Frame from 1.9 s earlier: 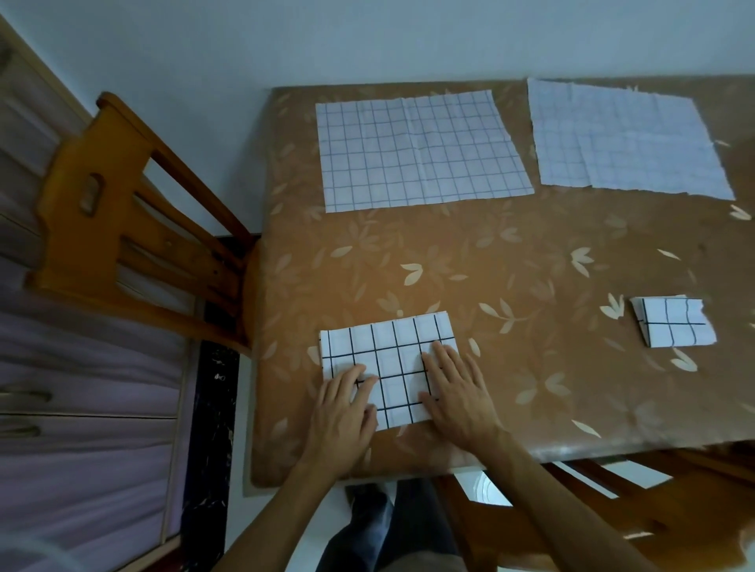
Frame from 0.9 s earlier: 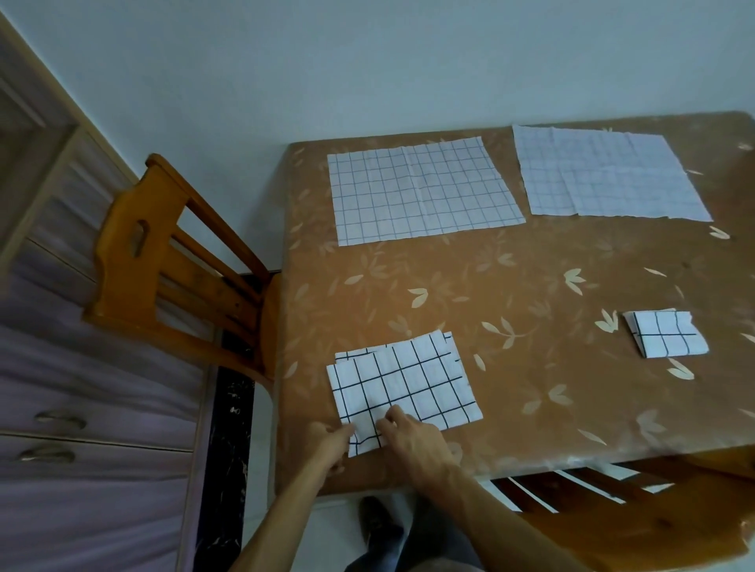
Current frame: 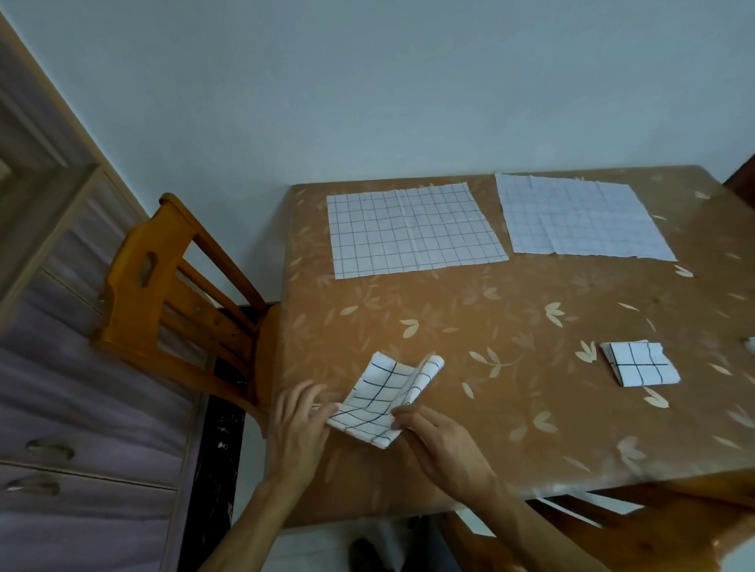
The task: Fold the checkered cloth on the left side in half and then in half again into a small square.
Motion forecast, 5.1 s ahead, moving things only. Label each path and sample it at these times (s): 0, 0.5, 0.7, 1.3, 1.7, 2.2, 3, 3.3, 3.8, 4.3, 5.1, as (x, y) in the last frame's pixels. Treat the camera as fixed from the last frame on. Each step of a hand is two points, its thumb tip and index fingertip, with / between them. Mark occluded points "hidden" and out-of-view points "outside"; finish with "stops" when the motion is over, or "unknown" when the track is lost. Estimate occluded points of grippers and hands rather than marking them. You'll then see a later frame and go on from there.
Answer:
white checkered cloth: (385, 399) (391, 417) (394, 423) (385, 419) (390, 411) (390, 410) (388, 409) (388, 412) (390, 416) (406, 417) (419, 443)
left hand: (323, 432)/(336, 409) (355, 481)/(367, 462) (358, 480)/(361, 438) (355, 447)/(356, 437) (352, 440)/(338, 411) (356, 430)/(339, 411) (396, 429)/(394, 394) (399, 426)/(394, 390) (399, 433)/(396, 393) (375, 472)/(392, 436) (380, 469)/(396, 455)
right hand: (405, 439)/(396, 427) (442, 454)/(420, 443) (454, 456)/(429, 445) (437, 434)/(434, 416) (439, 428)/(445, 418) (437, 422)/(445, 418) (402, 422)/(405, 392) (407, 416)/(414, 386) (411, 394)/(419, 379) (432, 418)/(436, 431) (455, 461)/(437, 442)

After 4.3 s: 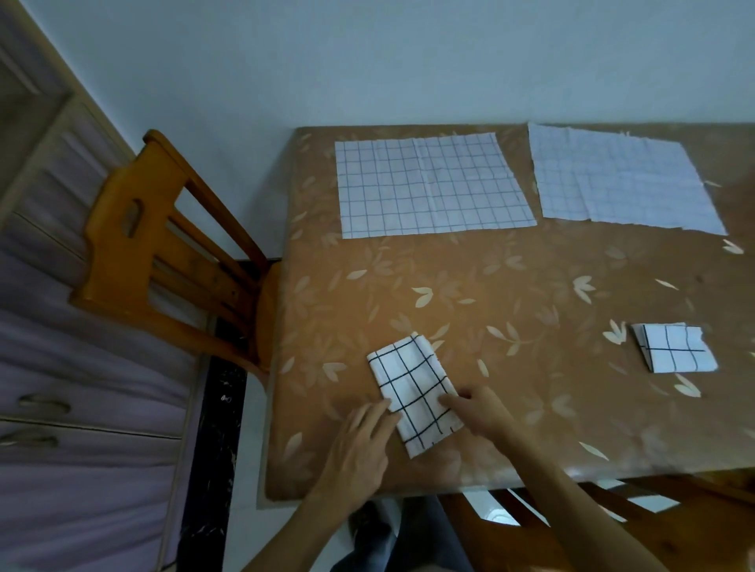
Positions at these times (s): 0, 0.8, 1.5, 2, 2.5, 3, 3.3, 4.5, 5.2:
white checkered cloth: (415, 394) (427, 422) (429, 405) (425, 403) (427, 407) (427, 408) (428, 407) (430, 408) (434, 425)
left hand: (380, 449)/(399, 413) (385, 447)/(402, 434) (396, 417)/(397, 417) (391, 411)/(392, 405) (394, 413)/(395, 409) (398, 418)/(395, 411) (401, 412)/(399, 412) (415, 419)/(419, 372) (414, 403)/(405, 402)
right hand: (444, 397)/(447, 410) (466, 443)/(447, 422) (450, 446)/(444, 431) (456, 408)/(462, 427) (455, 439)/(457, 435) (452, 438)/(456, 435) (457, 418)/(462, 441) (445, 407)/(452, 375) (455, 411)/(457, 392)

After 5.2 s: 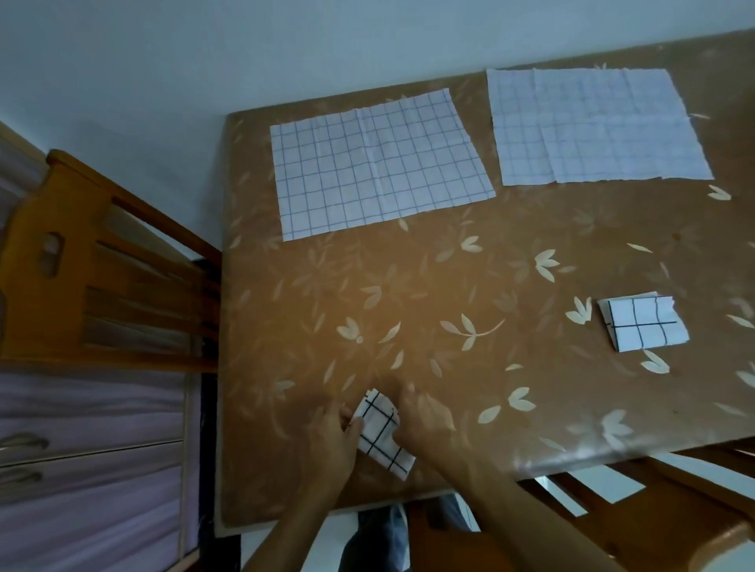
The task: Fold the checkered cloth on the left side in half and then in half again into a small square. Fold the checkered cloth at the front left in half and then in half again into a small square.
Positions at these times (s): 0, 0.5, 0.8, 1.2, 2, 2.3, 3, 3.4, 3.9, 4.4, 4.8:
white checkered cloth: (387, 433) (423, 382) (448, 336) (452, 335) (445, 334) (452, 329) stops
white checkered cloth: (374, 164) (374, 164) (374, 164) (374, 164) (374, 164) (374, 164) (374, 164) (374, 164) (374, 164) (368, 167) (349, 171)
left hand: (361, 417)/(353, 416) (404, 359)/(399, 352) (425, 345)/(422, 350) (432, 350)/(433, 324) (434, 352)/(424, 322) (355, 359)/(357, 338) (86, 356)/(110, 349) (97, 299)/(116, 292) (213, 231)/(223, 233) (282, 214)/(299, 189) (276, 234)/(284, 223)
right hand: (403, 421)/(406, 399) (434, 378)/(435, 370) (472, 316)/(468, 301) (446, 355)/(443, 320) (462, 335)/(468, 309) (438, 334)/(439, 316) (202, 350)/(215, 328) (189, 305)/(197, 293) (267, 243)/(273, 237) (286, 228)/(308, 206) (284, 227)/(288, 233)

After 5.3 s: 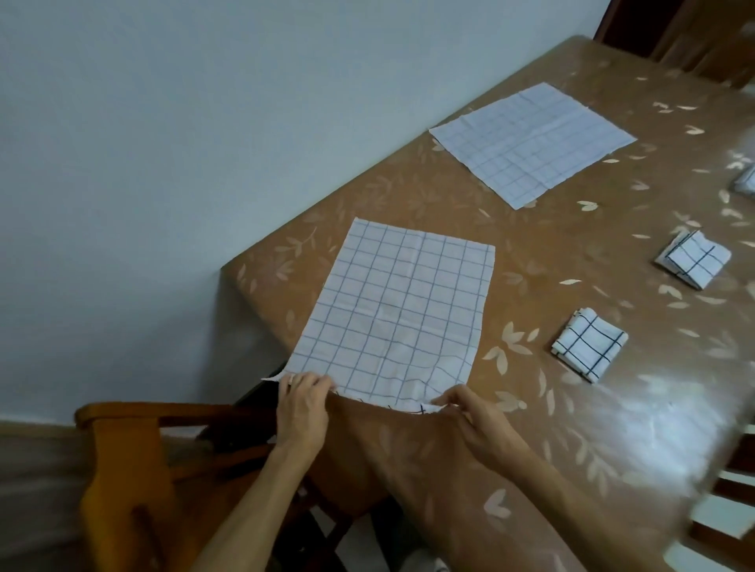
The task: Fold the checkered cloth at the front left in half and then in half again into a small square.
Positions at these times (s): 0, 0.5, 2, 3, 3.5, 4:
white checkered cloth: (399, 316) (431, 399) (450, 438) (449, 444) (413, 452) (440, 436)
left hand: (319, 403)/(334, 391) (347, 526)/(344, 508) (366, 490)/(351, 480) (367, 504)/(363, 505) (338, 539)/(332, 533) (373, 525)/(391, 519)
right hand: (449, 407)/(440, 406) (534, 469)/(530, 477) (555, 456)/(560, 447) (538, 488)/(531, 447) (415, 561)/(392, 509) (499, 530)/(495, 534)

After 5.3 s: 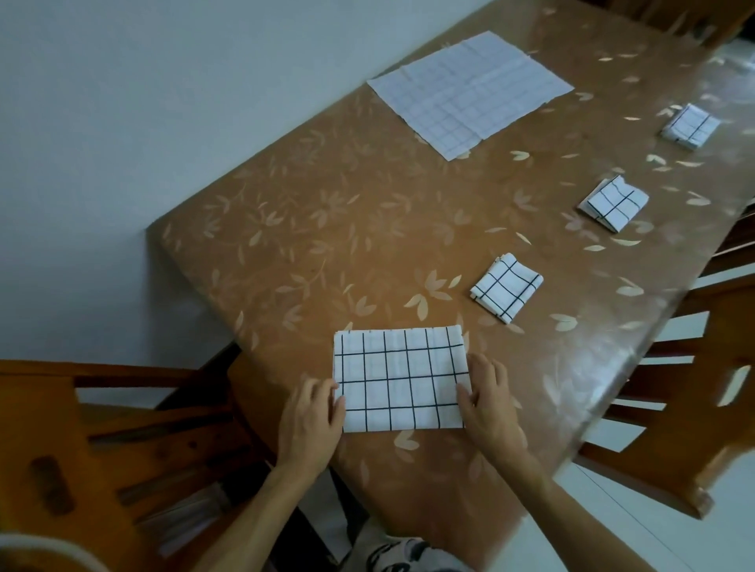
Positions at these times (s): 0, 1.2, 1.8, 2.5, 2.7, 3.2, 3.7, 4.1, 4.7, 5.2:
white checkered cloth: (400, 379) (406, 385) (361, 399) (369, 397) (366, 392) (361, 391) (362, 389) (364, 388) (365, 386) (371, 409)
left hand: (344, 398)/(338, 393) (373, 423)/(368, 378) (343, 458)/(355, 438) (337, 454)/(325, 419) (323, 425)/(320, 415) (321, 419)/(318, 443) (339, 416)/(330, 390) (352, 416)/(344, 384) (352, 399)/(339, 373) (335, 411)/(325, 407)
right hand: (461, 386)/(467, 356) (446, 420)/(451, 425) (380, 477)/(379, 477) (421, 412)/(420, 418) (413, 394)/(419, 402) (402, 380)/(411, 373) (405, 375)/(413, 377) (377, 406)/(370, 377) (383, 399)/(394, 360) (398, 450)/(383, 403)

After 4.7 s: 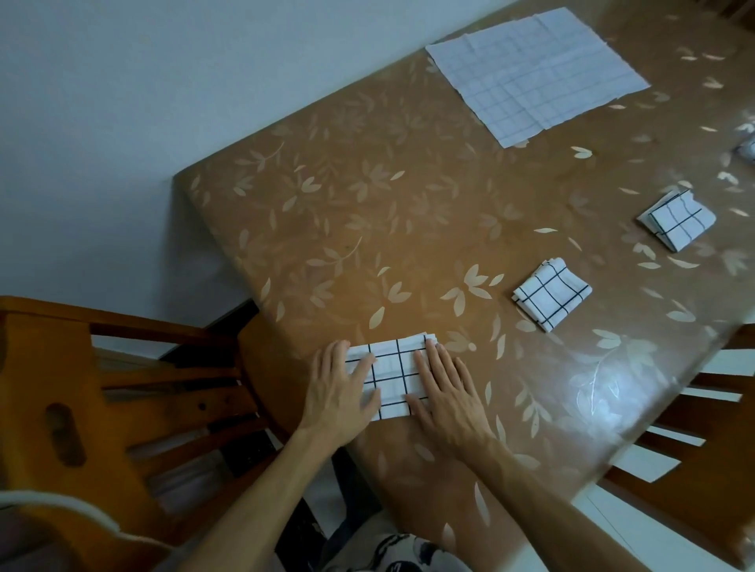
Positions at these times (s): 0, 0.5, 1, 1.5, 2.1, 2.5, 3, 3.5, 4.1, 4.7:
white checkered cloth: (392, 376) (397, 401) (377, 436) (378, 428) (378, 434) (371, 409) stops
left hand: (378, 388)/(366, 358) (360, 398)/(349, 392) (355, 462)/(348, 459) (320, 453)/(322, 422) (344, 474)/(358, 454) (347, 438)/(345, 422) (343, 425)/(332, 418) (349, 436)/(335, 398) (375, 435)/(369, 386) (369, 424)/(362, 381)
right hand: (409, 392)/(424, 353) (423, 448)/(411, 397) (410, 493)/(401, 449) (426, 451)/(404, 440) (411, 456)/(395, 433) (413, 428)/(397, 414) (401, 395)/(413, 380) (398, 388)/(416, 380) (394, 403)/(400, 376) (383, 415)/(397, 374)

